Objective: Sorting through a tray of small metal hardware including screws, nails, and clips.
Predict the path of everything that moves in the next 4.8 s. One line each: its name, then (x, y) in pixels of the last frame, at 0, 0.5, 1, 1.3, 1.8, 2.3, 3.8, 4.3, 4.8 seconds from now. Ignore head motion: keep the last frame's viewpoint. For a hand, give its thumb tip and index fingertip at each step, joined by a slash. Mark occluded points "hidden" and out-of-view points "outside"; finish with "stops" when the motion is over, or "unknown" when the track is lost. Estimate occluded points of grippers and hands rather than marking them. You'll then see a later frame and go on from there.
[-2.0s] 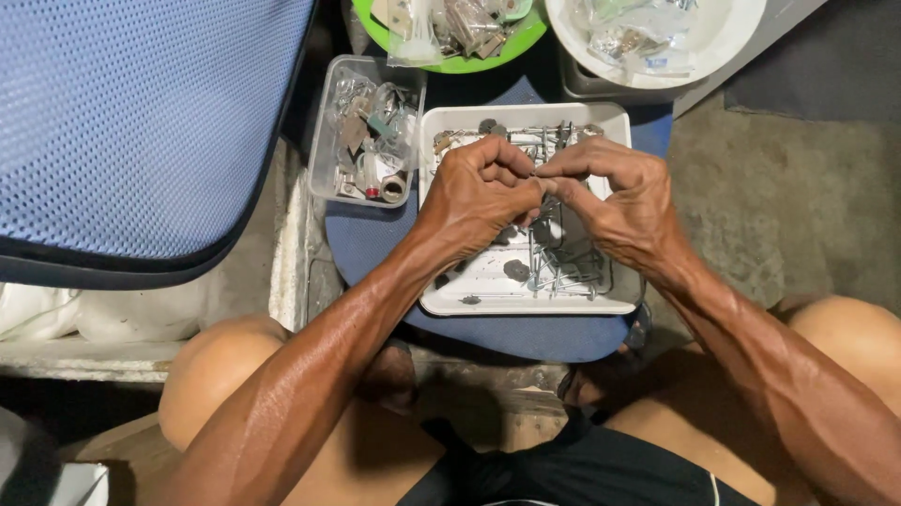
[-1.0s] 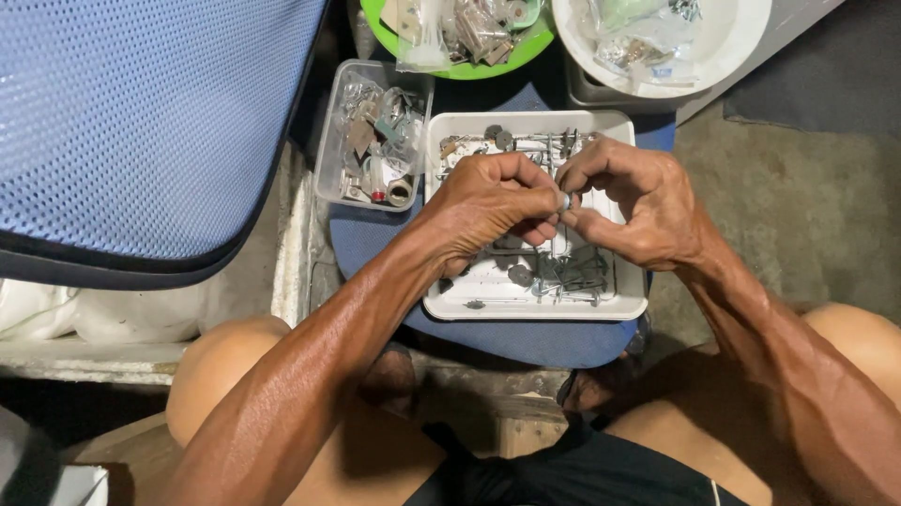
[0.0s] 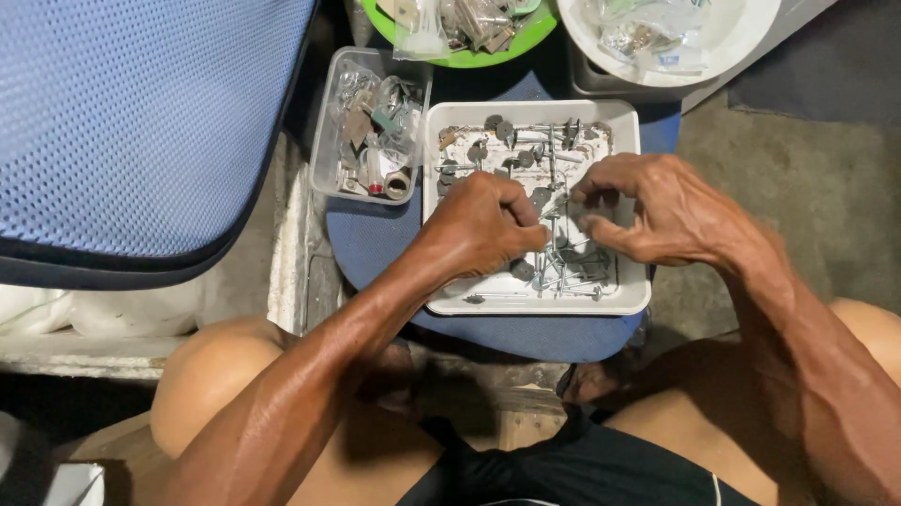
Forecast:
left hand: (543, 238)/(534, 240) (491, 175)/(507, 168) (494, 164)/(519, 155) (498, 161)/(514, 155) (516, 164)/(514, 149) (554, 159)/(558, 136) (538, 150)/(550, 143) (504, 91)/(511, 82) (511, 113)/(518, 110)
right hand: (589, 218)/(590, 216) (573, 197)/(567, 184) (570, 171)/(567, 156) (566, 173)/(566, 164) (563, 166)/(562, 159) (571, 150)/(570, 150) (584, 198)/(578, 201) (550, 157)/(532, 124) (544, 156)/(543, 149)

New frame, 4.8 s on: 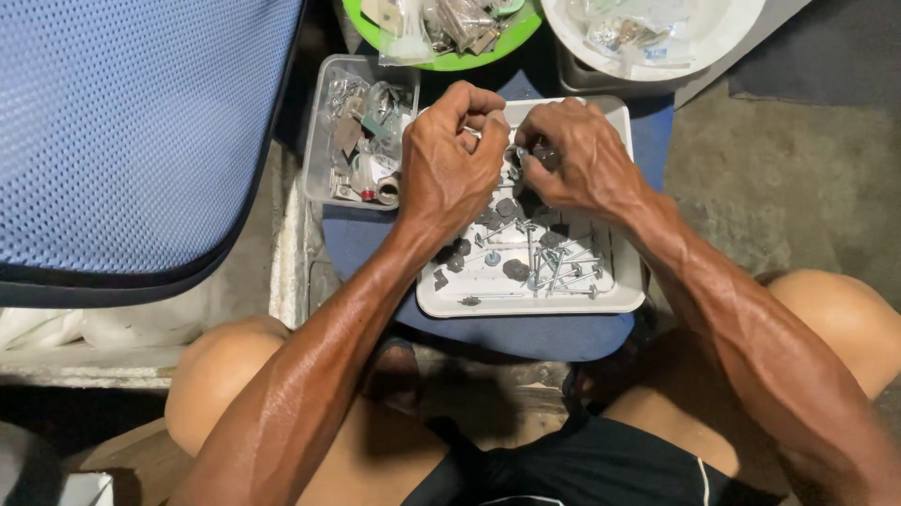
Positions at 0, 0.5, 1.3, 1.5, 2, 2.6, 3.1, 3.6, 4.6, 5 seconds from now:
silver roofing nail: (518, 155) (556, 126) (556, 155) (553, 157) hidden hidden hidden hidden hidden hidden
silver roofing nail: hidden hidden hidden hidden hidden hidden (523, 156) (560, 147) hidden hidden
left hand: (493, 115)/(501, 112) (533, 150)/(539, 163) (517, 164)/(531, 160) (553, 166)/(553, 141) (533, 143)/(523, 139) (491, 81)/(494, 96) (507, 141)/(506, 142) (511, 159)/(514, 172) (532, 141)/(520, 139) (501, 100)/(507, 107)
right hand: (533, 155)/(532, 149) (574, 119)/(566, 101) (552, 165)/(550, 149) (556, 159)/(557, 151) (589, 229)/(592, 231) (515, 188)/(488, 156) (539, 154)/(543, 146) (577, 159)/(568, 144) (599, 161)/(599, 166) (616, 140)/(601, 131)

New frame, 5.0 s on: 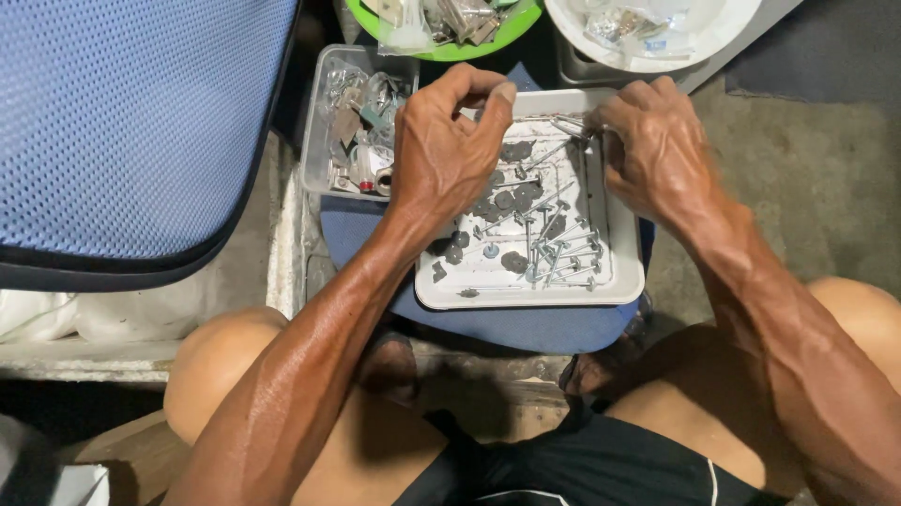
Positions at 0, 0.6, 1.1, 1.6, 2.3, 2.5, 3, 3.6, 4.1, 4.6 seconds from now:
silver roofing nail: hidden hidden (568, 136) (570, 135) (590, 188) hidden hidden hidden hidden hidden
silver roofing nail: hidden hidden hidden hidden hidden hidden hidden (555, 154) (573, 194) hidden
left hand: (502, 88)/(507, 96) (506, 121)/(508, 112) (535, 143)/(535, 153) (539, 136)/(539, 151) (545, 163)/(524, 157) (524, 120)/(522, 136) (515, 131)/(517, 133) (535, 165)/(543, 167) (523, 164)/(513, 174) (474, 161)/(485, 149)
right hand: (614, 132)/(599, 123) (592, 143)/(601, 122) (592, 137)/(593, 119) (592, 133)/(586, 124) (621, 185)/(612, 187) (614, 165)/(598, 162) (590, 138)/(591, 124) (570, 161)/(567, 143) (584, 199)/(581, 201) (538, 182)/(535, 176)

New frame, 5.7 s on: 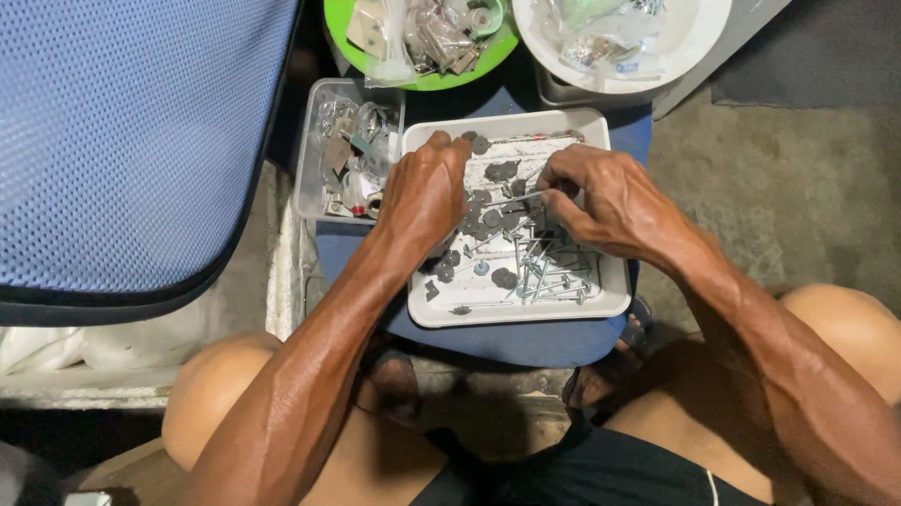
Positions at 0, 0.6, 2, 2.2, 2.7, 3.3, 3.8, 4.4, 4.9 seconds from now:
silver roofing nail: (524, 197) (530, 194) (525, 199) (524, 200) (519, 200) (524, 175) hidden hidden hidden
left hand: (456, 191)/(463, 164) (473, 199)/(479, 194) (496, 191)/(504, 187) (504, 195)/(511, 193) (508, 195)/(519, 197) (500, 170)/(512, 163) (479, 186)/(489, 188) (484, 216)/(481, 216) (473, 185)/(485, 182)
right hand: (551, 193)/(549, 196) (550, 199)/(555, 197) (541, 213)/(543, 211) (545, 208)/(543, 213) (533, 205)/(537, 222) (534, 188)/(528, 143) (555, 204)/(559, 198) (500, 254)/(495, 245) (536, 196)/(535, 188)

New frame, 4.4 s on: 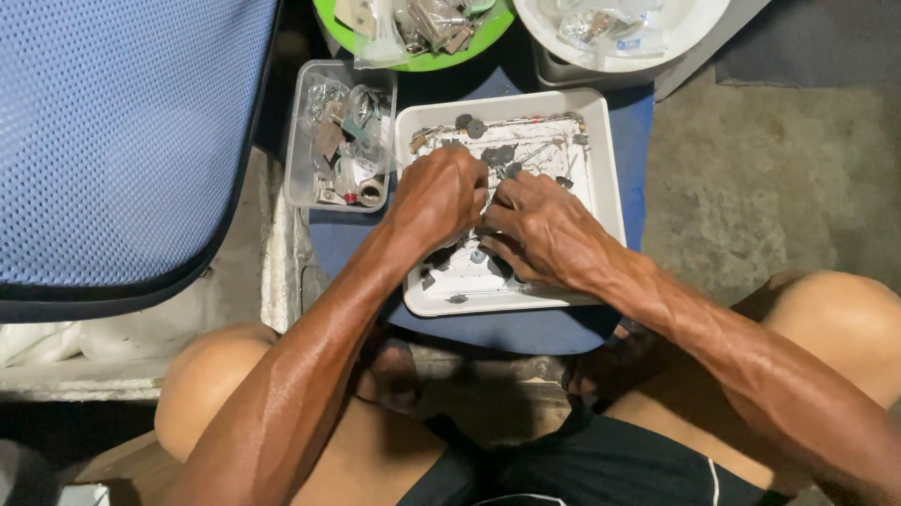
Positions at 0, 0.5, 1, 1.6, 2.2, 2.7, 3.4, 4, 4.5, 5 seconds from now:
silver roofing nail: hidden (531, 171) (521, 168) (508, 162) hidden hidden hidden hidden hidden hidden
silver roofing nail: hidden hidden hidden hidden hidden hidden (519, 199) (517, 195) (517, 163) hidden
dark rubber washer: hidden hidden hidden hidden hidden hidden (498, 187) (509, 187) (518, 158) hidden
left hand: (479, 200)/(476, 201) (466, 169)/(479, 165) (485, 178)/(494, 172) (493, 169)/(500, 162) (468, 215)/(468, 210) (454, 215)/(454, 210) (489, 186)/(499, 189) (500, 194)/(509, 190) (502, 167)/(508, 164) (485, 195)/(497, 198)
right hand: (496, 240)/(490, 230) (531, 179)/(530, 171) (522, 174)/(519, 167) (509, 168)/(490, 134) (559, 202)/(551, 192) (566, 232)/(555, 220) (540, 214)/(542, 215) (529, 206)/(540, 214) (519, 196)/(511, 154) (551, 184)/(557, 168)

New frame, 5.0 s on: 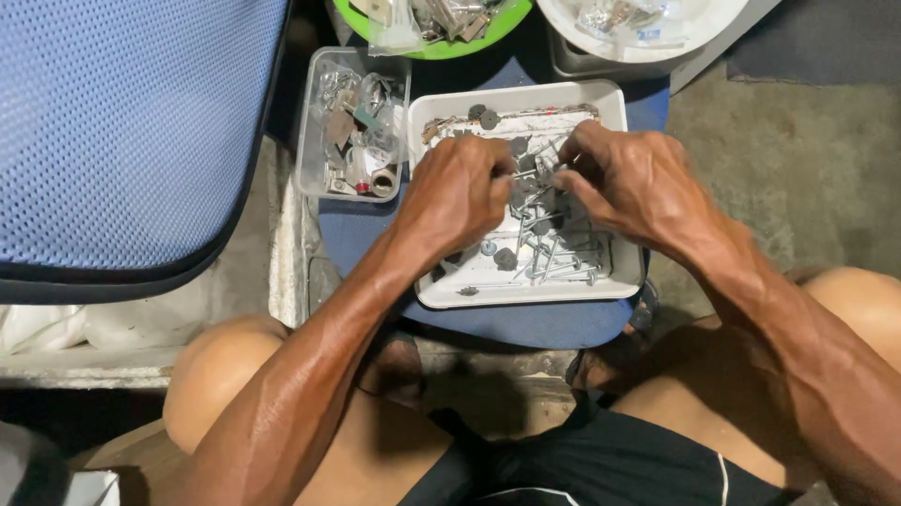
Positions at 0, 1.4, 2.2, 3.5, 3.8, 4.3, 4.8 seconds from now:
left hand: (498, 188)/(510, 192) (516, 177)/(524, 175) (524, 170)/(536, 164) (460, 201)/(466, 206) (487, 167)/(494, 180) (486, 171)/(489, 176) (488, 168)/(495, 167)
right hand: (566, 178)/(572, 163) (551, 190)/(556, 195) (543, 188)/(541, 153) (553, 248)/(554, 250) (556, 189)/(565, 187) (531, 234)/(532, 236) (491, 268)/(479, 260)

